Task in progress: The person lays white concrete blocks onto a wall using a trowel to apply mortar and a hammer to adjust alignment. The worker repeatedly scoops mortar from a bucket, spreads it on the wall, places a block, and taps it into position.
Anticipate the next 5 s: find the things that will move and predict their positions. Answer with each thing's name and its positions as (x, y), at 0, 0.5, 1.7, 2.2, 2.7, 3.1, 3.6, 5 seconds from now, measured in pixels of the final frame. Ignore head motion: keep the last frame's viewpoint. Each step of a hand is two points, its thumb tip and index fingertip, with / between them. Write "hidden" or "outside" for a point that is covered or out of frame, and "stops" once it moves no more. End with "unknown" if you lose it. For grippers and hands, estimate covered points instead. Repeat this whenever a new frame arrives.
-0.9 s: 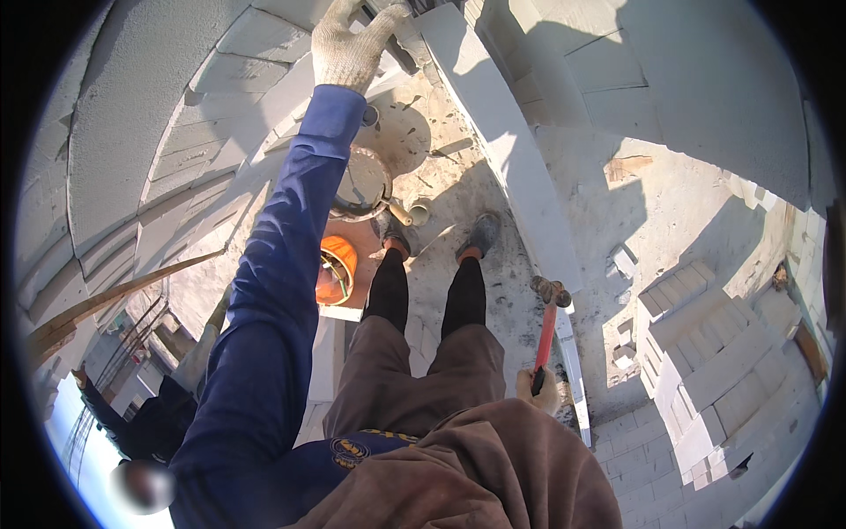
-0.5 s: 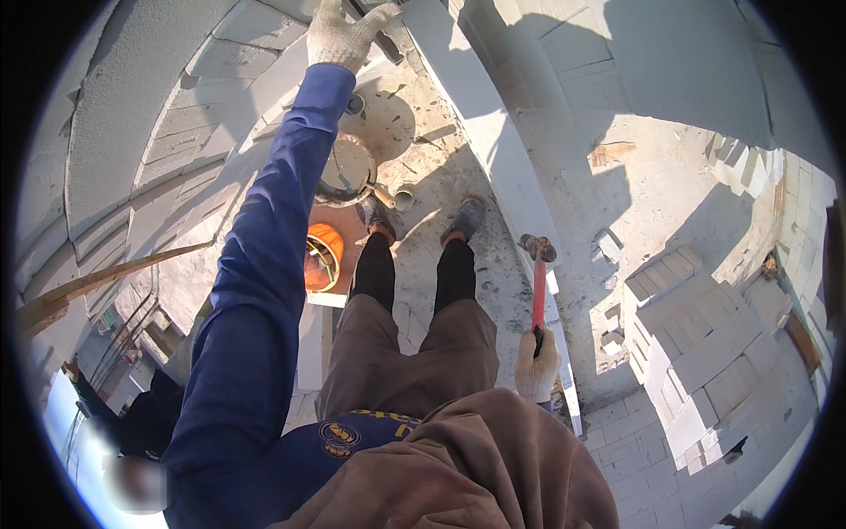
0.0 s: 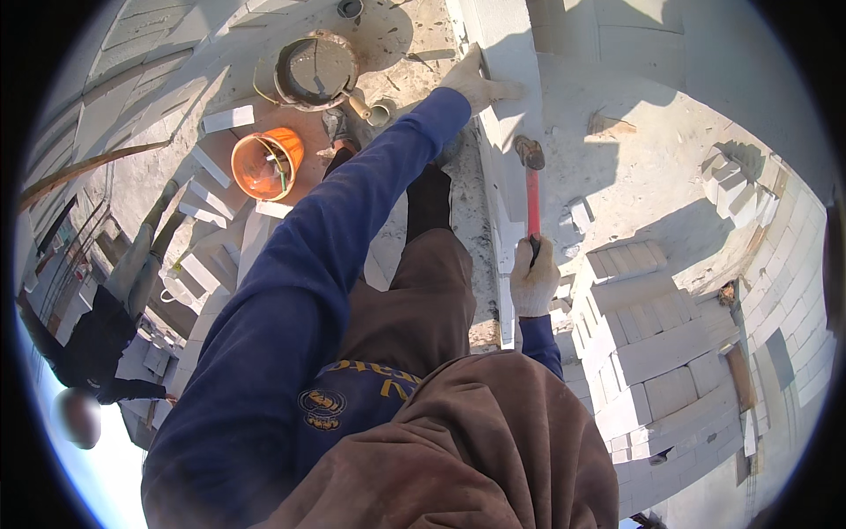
red-handled hammer: (533, 196) (550, 209) (421, 262) (428, 265) (449, 276) (453, 258) hidden (427, 276)
dark mortar bucket: (317, 71) (317, 71) hidden hidden (341, 150) (366, 187) (396, 225) (413, 247)
wooden-handled trowel: (352, 99) (352, 99) (352, 99) (352, 99) (352, 99) (352, 99) (352, 99) (454, 222)
left hand: (525, 95)/(495, 63) (491, 110)/(437, 82) (338, 103)/(347, 101) (332, 116)/(342, 111) (350, 174)/(355, 171) (381, 209)/(387, 208) (408, 245)/(414, 245) (364, 347)/(355, 349)
right hand: (526, 245)/(534, 237) (533, 264)/(543, 257) (420, 284)/(421, 289) (429, 294)/(429, 298) (445, 307)/(443, 310) (454, 290)/(464, 278) (431, 293)/(438, 278) (441, 262)/(452, 254)

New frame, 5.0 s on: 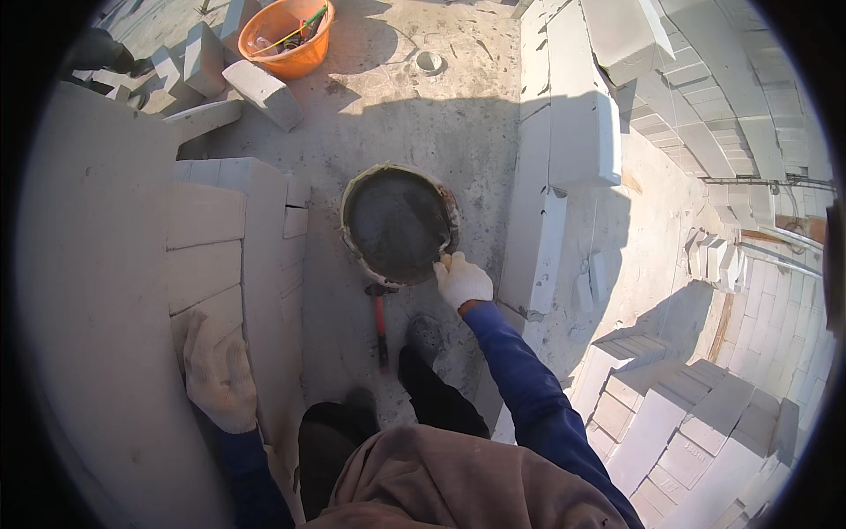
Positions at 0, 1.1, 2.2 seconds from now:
wooden-handled trowel: (443, 254) (528, 249) (534, 300)
left hand: (231, 342)/(208, 323) (237, 316)/(217, 299) (339, 296)/(330, 283)
right hand: (435, 268)/(451, 268) (524, 306)/(507, 305) (510, 333)/(524, 330)

